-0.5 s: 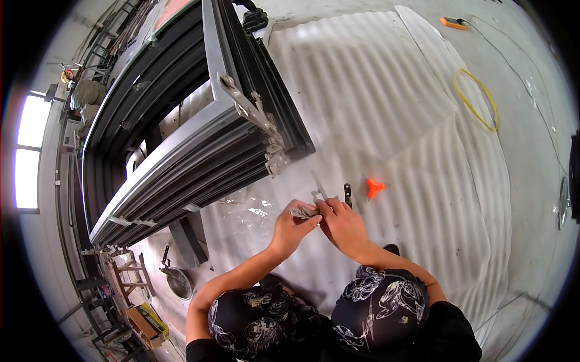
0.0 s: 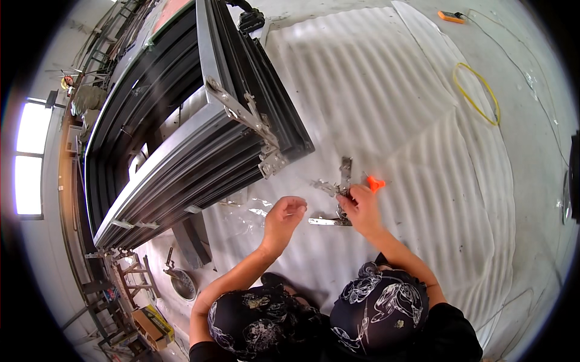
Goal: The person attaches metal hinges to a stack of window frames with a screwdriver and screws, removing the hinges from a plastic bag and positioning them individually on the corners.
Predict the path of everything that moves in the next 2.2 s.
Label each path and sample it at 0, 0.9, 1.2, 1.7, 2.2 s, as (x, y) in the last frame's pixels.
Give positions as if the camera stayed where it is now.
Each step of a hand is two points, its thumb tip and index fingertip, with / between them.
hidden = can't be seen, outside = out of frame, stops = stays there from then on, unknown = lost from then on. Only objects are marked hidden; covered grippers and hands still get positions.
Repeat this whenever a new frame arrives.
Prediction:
silver L-shaped metal hinge: (339, 187) (327, 198) (321, 205) (359, 177) (327, 227)
left hand: (303, 209)/(303, 201) (310, 207)/(315, 198) (313, 219)/(316, 210) (297, 210)/(301, 206) (301, 218)/(302, 216)
right hand: (341, 199)/(344, 196) (340, 197)/(337, 199) (334, 206)/(332, 208) (358, 190)/(368, 193) (340, 234)/(337, 229)

